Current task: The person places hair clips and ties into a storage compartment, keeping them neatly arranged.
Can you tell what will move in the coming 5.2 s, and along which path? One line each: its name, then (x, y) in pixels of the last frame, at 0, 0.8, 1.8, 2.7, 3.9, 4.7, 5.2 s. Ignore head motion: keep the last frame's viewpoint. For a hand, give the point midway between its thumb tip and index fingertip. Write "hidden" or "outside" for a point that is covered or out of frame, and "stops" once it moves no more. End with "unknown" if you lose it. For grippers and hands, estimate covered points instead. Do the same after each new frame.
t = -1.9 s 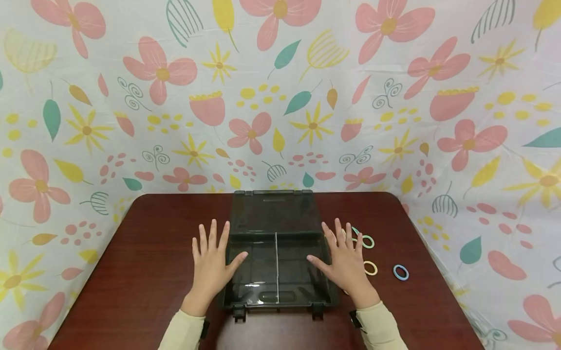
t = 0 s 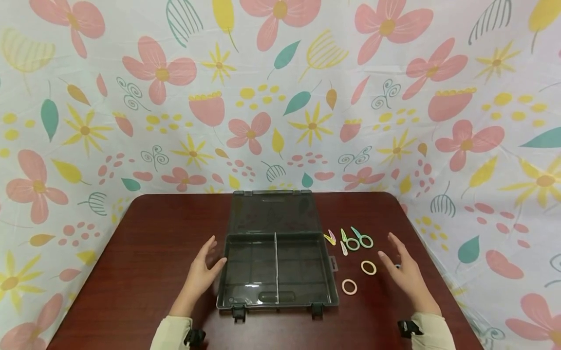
mint green hair tie: (366, 241) (366, 241) (366, 241) (366, 242) (365, 235) (338, 220) (318, 214)
left hand: (229, 248) (230, 252) (233, 259) stops
right hand: (394, 243) (386, 238) (377, 239) (375, 243) (378, 233) (352, 218) (332, 213)

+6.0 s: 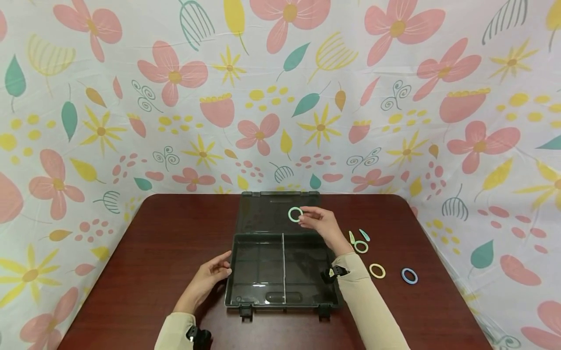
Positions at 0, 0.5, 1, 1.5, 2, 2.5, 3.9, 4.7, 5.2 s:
mint green hair tie: (295, 215) (273, 222) (256, 228) (248, 236) (249, 239) (245, 244) (243, 247) stops
right hand: (309, 213) (288, 220) (269, 227) (261, 235) (262, 240) (258, 243) (256, 246) (255, 245) (258, 238)

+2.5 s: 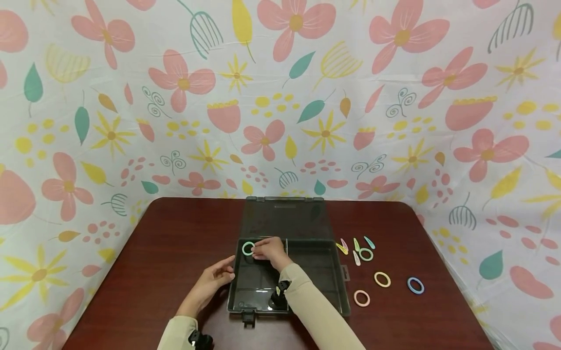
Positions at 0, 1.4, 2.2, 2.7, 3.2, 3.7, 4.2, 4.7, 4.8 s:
right hand: (262, 247) (260, 251) (259, 249) (262, 242) (279, 226) (308, 218) (342, 220) (366, 231) (371, 233)

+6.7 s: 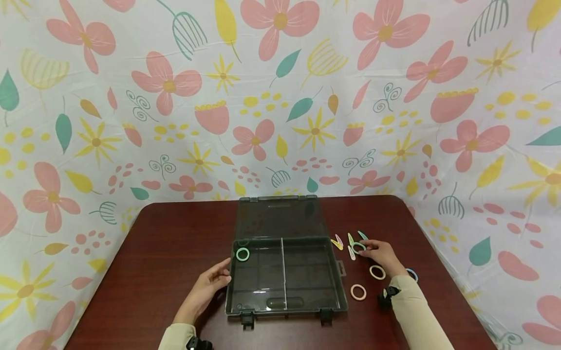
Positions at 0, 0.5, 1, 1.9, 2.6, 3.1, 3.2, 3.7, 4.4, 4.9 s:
mint green hair tie: (359, 248) (358, 251) (361, 254) (363, 239) (344, 225) (318, 222) (313, 222) (292, 223) (268, 229) (253, 239)
right hand: (369, 248) (372, 248) (372, 252) (377, 235) (358, 223) (332, 221) (328, 222) (305, 222) (282, 228) (267, 238)

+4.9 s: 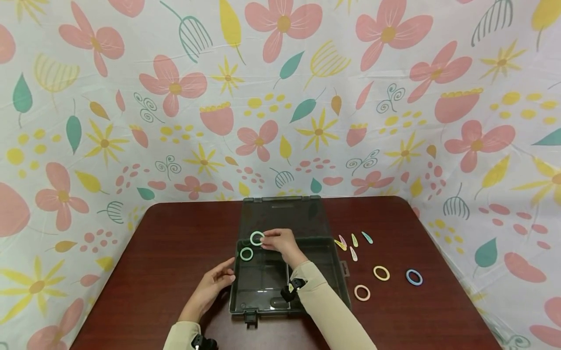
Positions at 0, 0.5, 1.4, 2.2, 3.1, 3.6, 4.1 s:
mint green hair tie: (257, 238) (251, 248) (252, 252) stops
right hand: (271, 238) (264, 247) (265, 252) (266, 251) (268, 235) (289, 231) (325, 229)

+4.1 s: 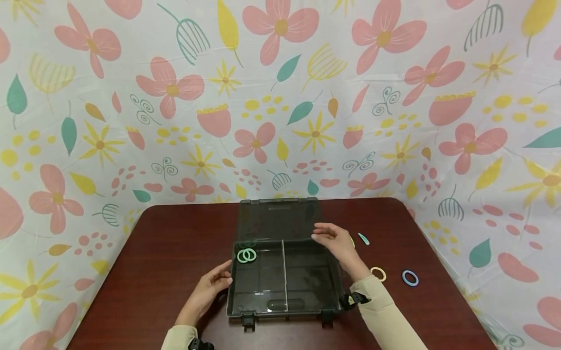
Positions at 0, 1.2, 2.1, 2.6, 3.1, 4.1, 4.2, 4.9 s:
yellow hair tie: (378, 274) (378, 274) (378, 274) (375, 279) (375, 287) (378, 290) (378, 290) (378, 278)
right hand: (323, 231) (386, 256) (387, 270) (388, 275) (386, 273) (387, 284) (387, 284) (385, 271)

